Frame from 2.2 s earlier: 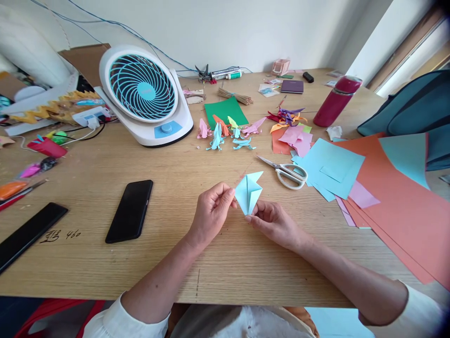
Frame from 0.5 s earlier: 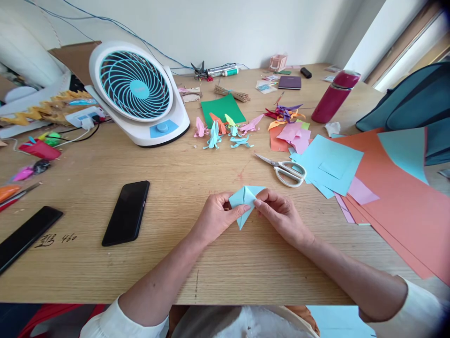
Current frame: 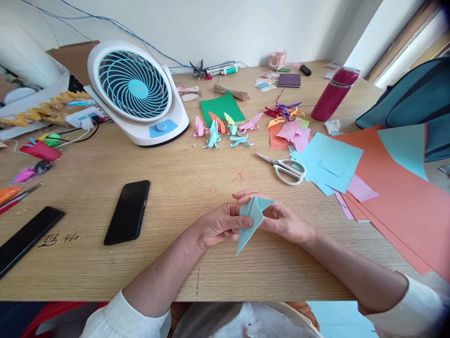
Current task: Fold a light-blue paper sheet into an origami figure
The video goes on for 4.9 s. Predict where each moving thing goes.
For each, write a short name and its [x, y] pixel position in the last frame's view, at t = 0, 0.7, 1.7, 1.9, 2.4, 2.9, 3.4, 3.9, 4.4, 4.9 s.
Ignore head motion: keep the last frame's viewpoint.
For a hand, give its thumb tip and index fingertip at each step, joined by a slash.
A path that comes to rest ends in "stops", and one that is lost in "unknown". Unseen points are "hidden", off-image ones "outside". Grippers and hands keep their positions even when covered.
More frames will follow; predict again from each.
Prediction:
light-blue folded origami paper: [251, 219] [253, 197] [249, 205] [249, 210] [257, 214] stops
left hand: [255, 222]/[247, 226] [251, 202]/[253, 203] [238, 206]/[239, 206] [240, 208]/[244, 206] [249, 216]/[257, 214] [254, 217]/[255, 218] [253, 219]/[256, 221] [249, 219]/[253, 223] [246, 220]/[253, 221] [251, 214]/[252, 219]
right hand: [256, 221]/[242, 206] [252, 202]/[261, 203] [261, 203]/[260, 205] [265, 208]/[257, 209] [266, 209]/[261, 212] [270, 215]/[265, 221] [272, 231]/[267, 226] [268, 230]/[261, 225] [269, 223]/[261, 226] [270, 219]/[269, 225]

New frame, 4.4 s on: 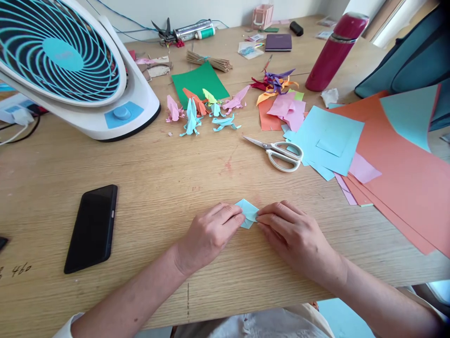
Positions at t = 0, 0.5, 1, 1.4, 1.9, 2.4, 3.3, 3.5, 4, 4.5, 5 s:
left hand: [239, 222]/[246, 221] [244, 214]/[245, 219] [244, 212]/[246, 217] [245, 210]/[246, 215] [245, 212]/[245, 215] [245, 210]/[246, 214] [243, 210]/[247, 213] [245, 212]/[246, 215] [242, 215]/[246, 214] stops
right hand: [265, 224]/[257, 227] [266, 218]/[265, 225] [267, 214]/[269, 222] [267, 214]/[272, 219] [268, 214]/[265, 214] [268, 221]/[258, 219] [268, 226]/[256, 220] [266, 227]/[255, 222] [263, 232]/[249, 222] [267, 231]/[251, 223] [270, 231]/[253, 223]

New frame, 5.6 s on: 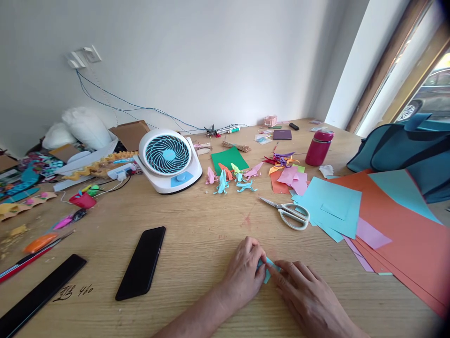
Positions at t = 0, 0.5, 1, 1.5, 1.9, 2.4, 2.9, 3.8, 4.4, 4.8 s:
light-blue folded origami paper: [267, 269] [267, 269] [269, 266] [268, 268] [268, 267] [263, 267] [248, 255] [251, 250] [253, 247] [251, 251]
left hand: [261, 266]/[266, 263] [261, 266]/[266, 264] [263, 265]/[267, 263] [264, 265]/[268, 261] [257, 264]/[268, 263] [259, 270]/[264, 260] [254, 249]/[245, 242] [250, 246]/[246, 249] [253, 254]/[244, 249] [243, 248]/[243, 245]
right hand: [283, 285]/[267, 267] [281, 290]/[270, 270] [285, 296]/[275, 282] [290, 297]/[273, 275] [296, 299]/[281, 281] [294, 279]/[282, 272] [258, 255]/[254, 247] [250, 249]/[257, 250] [252, 249]/[253, 255] [250, 253]/[256, 262]

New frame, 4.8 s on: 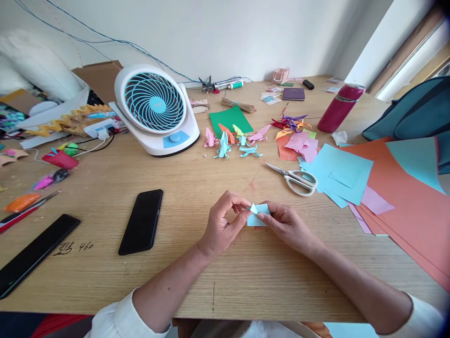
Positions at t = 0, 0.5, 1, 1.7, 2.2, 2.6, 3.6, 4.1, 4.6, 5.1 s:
left hand: [251, 211]/[251, 209] [253, 214]/[249, 213] [253, 215]/[250, 211] [255, 218]/[255, 216] [255, 218]/[255, 214] [251, 218]/[255, 213] [251, 217]/[254, 215] [254, 222]/[253, 223] [246, 211]/[249, 212] [250, 214]/[250, 214]
right hand: [256, 217]/[260, 224] [256, 219]/[253, 229] [255, 218]/[250, 228] [255, 217]/[252, 226] [254, 220]/[251, 225] [255, 216]/[252, 224] [255, 216]/[252, 223] [256, 215]/[255, 224] [258, 211]/[261, 223] [257, 211]/[258, 221]

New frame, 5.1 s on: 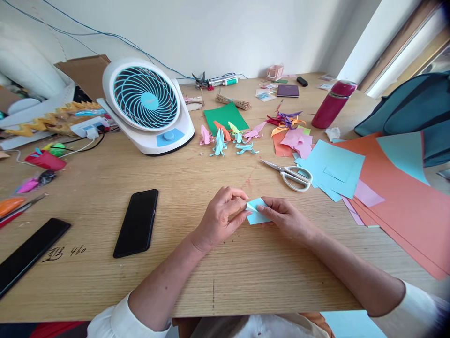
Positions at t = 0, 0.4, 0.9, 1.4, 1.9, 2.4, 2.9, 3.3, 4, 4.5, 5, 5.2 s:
left hand: [248, 211]/[248, 211] [252, 212]/[248, 212] [247, 209]/[243, 212] [246, 209]/[237, 214] [247, 210]/[240, 213] [252, 211]/[250, 209] [254, 217]/[257, 217] [254, 219]/[259, 219] [252, 212]/[248, 215] [256, 212]/[246, 215] [256, 212]/[247, 218] [256, 211]/[248, 218]
right hand: [255, 207]/[256, 218] [253, 208]/[254, 220] [252, 209]/[252, 220] [250, 216]/[254, 223] [249, 219]/[257, 223] [254, 215]/[256, 221] [255, 217]/[251, 219] [255, 218]/[251, 220] [248, 219]/[257, 227] stops

